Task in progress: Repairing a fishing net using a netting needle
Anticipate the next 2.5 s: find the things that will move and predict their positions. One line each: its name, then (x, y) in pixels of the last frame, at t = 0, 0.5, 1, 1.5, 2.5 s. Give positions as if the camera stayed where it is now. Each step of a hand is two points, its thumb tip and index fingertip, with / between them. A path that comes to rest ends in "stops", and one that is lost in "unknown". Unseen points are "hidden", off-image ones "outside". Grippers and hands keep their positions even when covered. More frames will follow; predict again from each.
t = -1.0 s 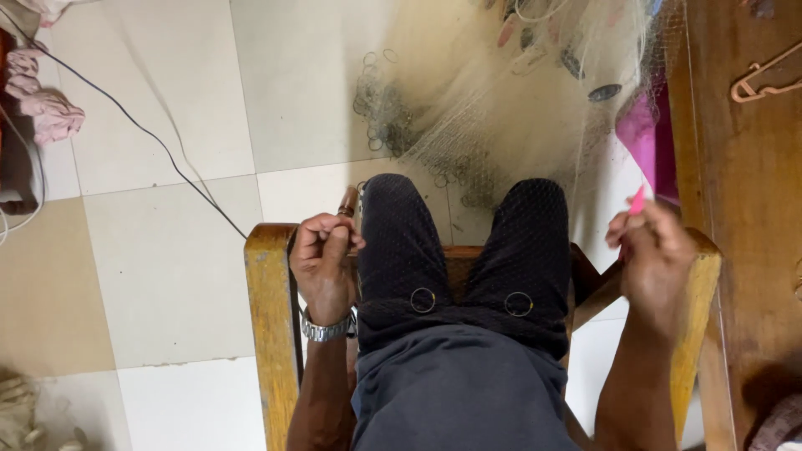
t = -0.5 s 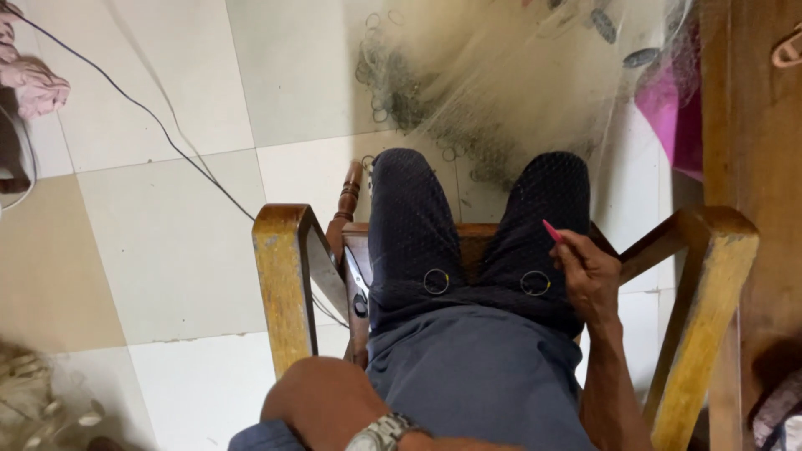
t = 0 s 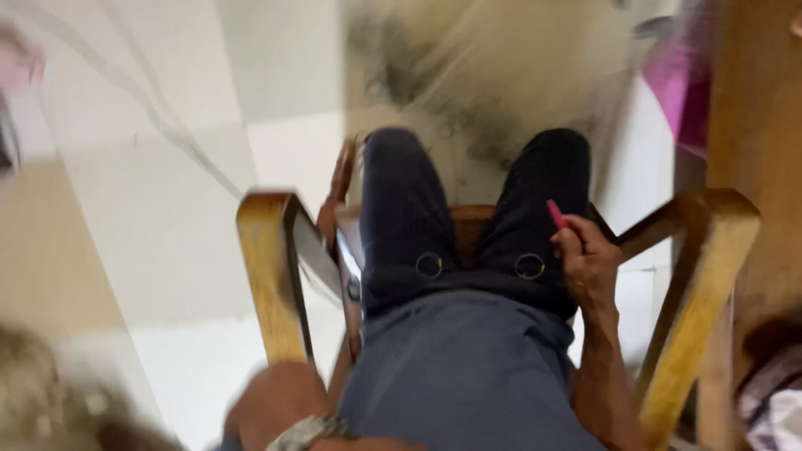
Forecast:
pink netting needle: (556, 215) (630, 262) (660, 276) (664, 279) (655, 288)
right hand: (562, 235)/(557, 226) (628, 269)/(617, 261) (655, 282)/(646, 273) (659, 286)/(654, 278) (651, 295)/(643, 282)

